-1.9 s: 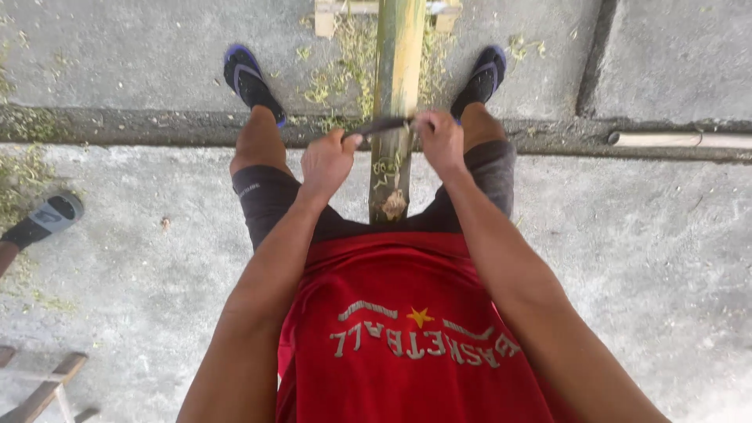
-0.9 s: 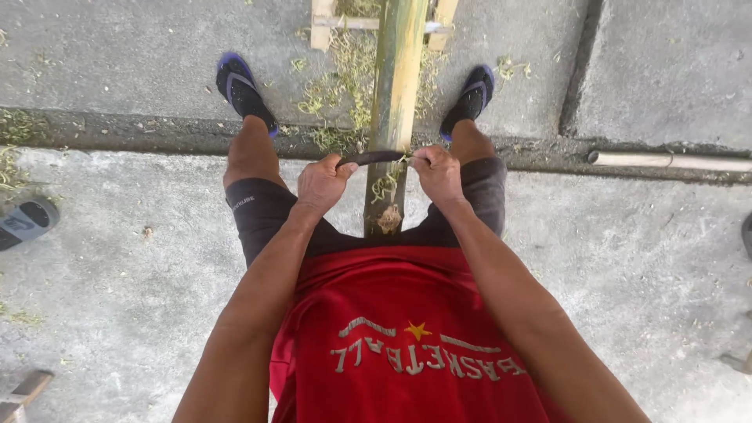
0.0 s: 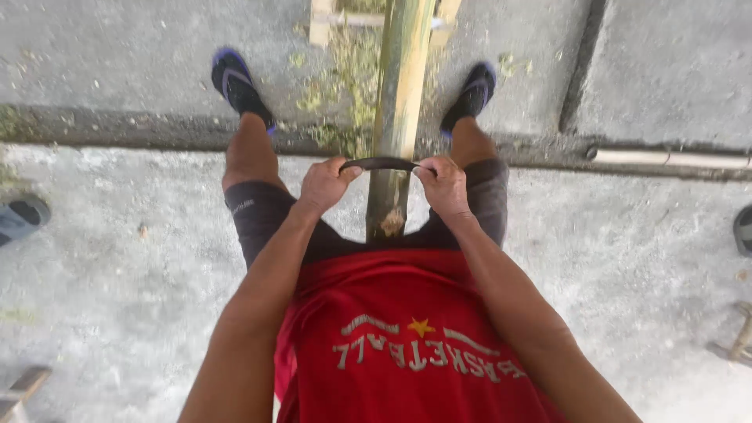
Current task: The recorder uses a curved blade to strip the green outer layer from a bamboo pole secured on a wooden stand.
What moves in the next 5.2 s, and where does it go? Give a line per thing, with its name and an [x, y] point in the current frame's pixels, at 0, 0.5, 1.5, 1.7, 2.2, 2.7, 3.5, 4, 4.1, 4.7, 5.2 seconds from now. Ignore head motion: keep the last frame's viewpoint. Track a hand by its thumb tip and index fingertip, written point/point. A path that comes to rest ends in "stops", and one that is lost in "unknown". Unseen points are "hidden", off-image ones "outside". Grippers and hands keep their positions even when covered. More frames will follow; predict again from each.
curved dark blade: [376, 163] [382, 169] [387, 140] [382, 148] [374, 166] [386, 160] [378, 157] [378, 124] [380, 117] [387, 63] [390, 70]
left hand: [360, 169]/[347, 172] [367, 181]/[357, 191] [372, 148]/[358, 155] [366, 158]/[352, 163] [361, 189]/[352, 184] [372, 194]/[371, 202] [336, 157]/[313, 120] [344, 83]/[316, 74] [340, 76]/[316, 66] [343, 34]/[345, 26] [346, 36]/[353, 25]
right hand: [418, 170]/[423, 168] [420, 168]/[422, 165] [424, 137]/[426, 132] [420, 144]/[422, 141] [421, 161]/[423, 158] [394, 161]/[391, 160] [449, 126]/[438, 129] [438, 108]/[455, 89] [444, 99]/[461, 78] [457, 46]/[445, 27] [457, 52]/[444, 40]

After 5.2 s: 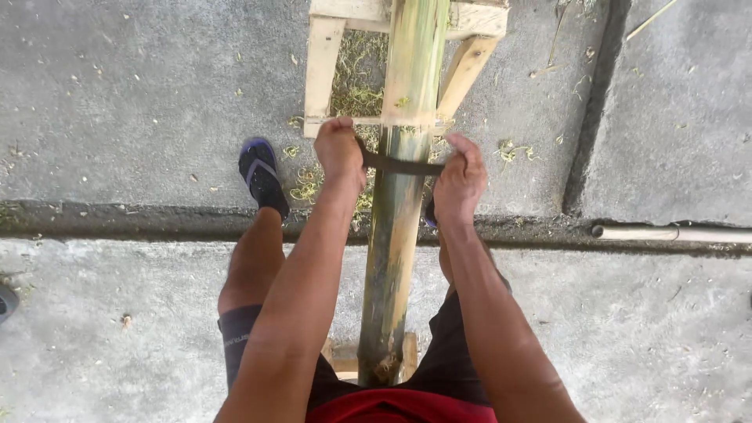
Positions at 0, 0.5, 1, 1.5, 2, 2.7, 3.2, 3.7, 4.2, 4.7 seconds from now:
curved dark blade: [392, 166] [393, 134] [394, 147] [395, 137] [398, 158] [398, 168] [402, 145] [400, 184] [401, 173] [403, 152]
left hand: [348, 129]/[354, 119] [343, 101]/[350, 94] [346, 109]/[349, 104] [343, 103]/[342, 95] [354, 127]/[356, 116] [356, 135]/[365, 128] [360, 116]/[368, 104] [360, 151]/[360, 141] [357, 143]/[358, 128] [364, 121]/[364, 113]
right hand: [461, 152]/[447, 143] [462, 115]/[449, 98] [465, 129]/[447, 120] [464, 118]/[455, 105] [465, 136]/[460, 116] [458, 143]/[449, 136] [464, 141]/[453, 138] [460, 168]/[453, 154] [469, 152]/[463, 147] [467, 141]/[463, 126]

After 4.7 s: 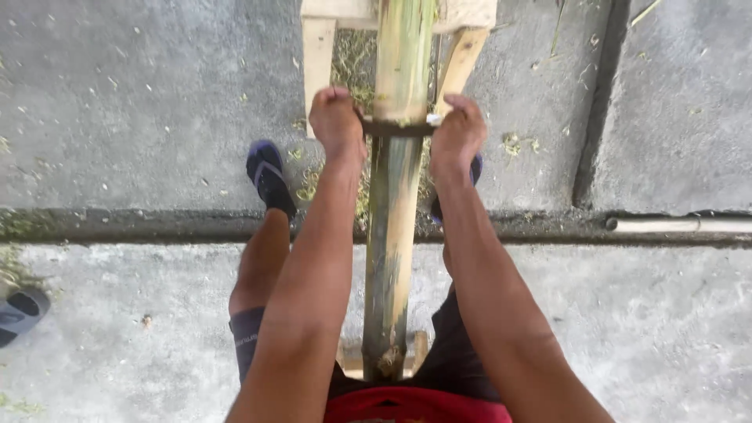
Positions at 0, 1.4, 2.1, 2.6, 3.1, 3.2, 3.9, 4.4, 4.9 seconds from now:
curved dark blade: [389, 129] [392, 104] [393, 132] [386, 97] [387, 106] [390, 110] [392, 118] [390, 125] [398, 93]
left hand: [349, 99]/[349, 90] [340, 79]/[343, 83] [347, 91]/[344, 87] [349, 85]/[345, 75] [344, 74]/[346, 77] [345, 78]/[347, 81] [349, 94]/[348, 89] [344, 95]/[344, 93] [352, 54]/[356, 58]
right hand: [453, 117]/[447, 102] [449, 132]/[445, 124] [459, 102]/[459, 80] [464, 90]/[460, 70] [466, 97]/[461, 78] [468, 104]/[464, 83] [469, 114]/[468, 95] [469, 112]/[470, 91] [482, 91]/[473, 76]

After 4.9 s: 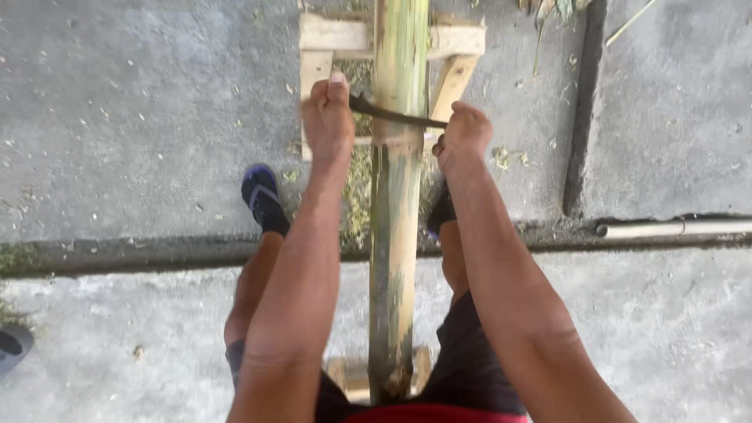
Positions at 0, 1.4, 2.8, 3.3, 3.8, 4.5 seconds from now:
curved dark blade: [385, 114] [381, 113] [373, 122] [370, 123] [366, 121] [372, 108]
left hand: [341, 79]/[345, 83] [361, 122]/[352, 129] [353, 117]/[350, 129] stops
right hand: [462, 109]/[452, 96] [418, 114]/[426, 126] [417, 107]/[424, 121] [415, 113]/[424, 125] [409, 106]/[425, 121] [414, 106]/[426, 117]

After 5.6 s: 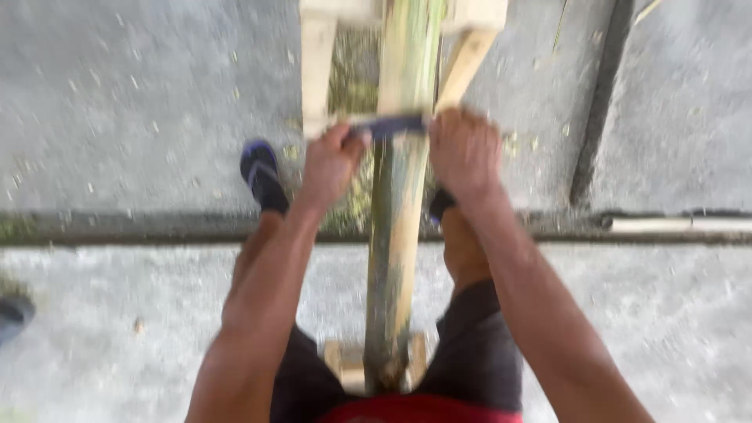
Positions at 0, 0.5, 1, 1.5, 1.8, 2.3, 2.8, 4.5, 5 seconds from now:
curved dark blade: [385, 126] [384, 113] [392, 111] [260, 218] [270, 220] [288, 219] [276, 259] [308, 241] [309, 236]
left hand: [368, 127]/[367, 140] [369, 130]/[368, 140] [377, 119]/[369, 131] [258, 247]/[266, 249] [268, 251]/[274, 261] [283, 251]/[287, 257] [277, 301]/[279, 303] [309, 274]/[306, 276] [308, 272]/[306, 274]
right hand: [432, 117]/[446, 131] [431, 110]/[443, 127] [438, 111]/[440, 122] [366, 176]/[428, 139] [433, 71]/[453, 51] [350, 250]/[348, 232] [359, 308]/[352, 289] outside unknown

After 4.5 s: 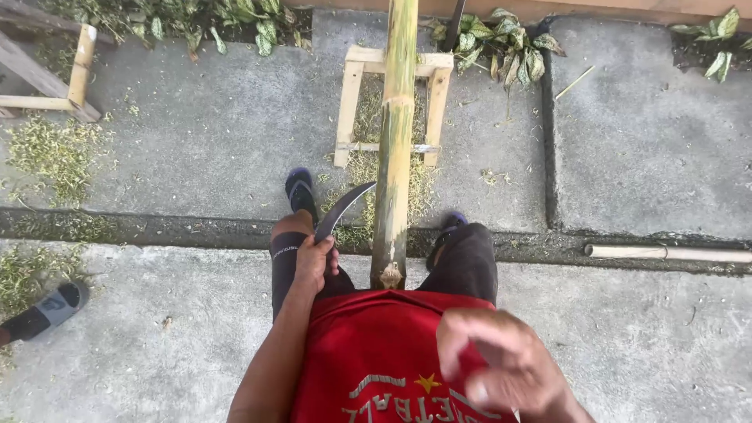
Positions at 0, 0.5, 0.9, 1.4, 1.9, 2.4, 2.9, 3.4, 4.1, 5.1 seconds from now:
curved dark blade: [334, 214] [334, 213] [340, 198] [340, 222] [359, 231] [361, 228] [363, 238] [349, 220] [341, 201] [362, 211]
thick green bamboo pole: [395, 159] [395, 159] [395, 159] [395, 159] [378, 142] [379, 139] [384, 157] [391, 167] stops
left hand: [332, 238]/[330, 243] [332, 240]/[330, 244] [339, 223]/[338, 226] [350, 239]/[348, 240] [359, 239]/[364, 243] [361, 238]/[360, 243] [365, 249]/[367, 255] [355, 240]/[357, 242] [331, 224]/[333, 237] [352, 223]/[351, 231]

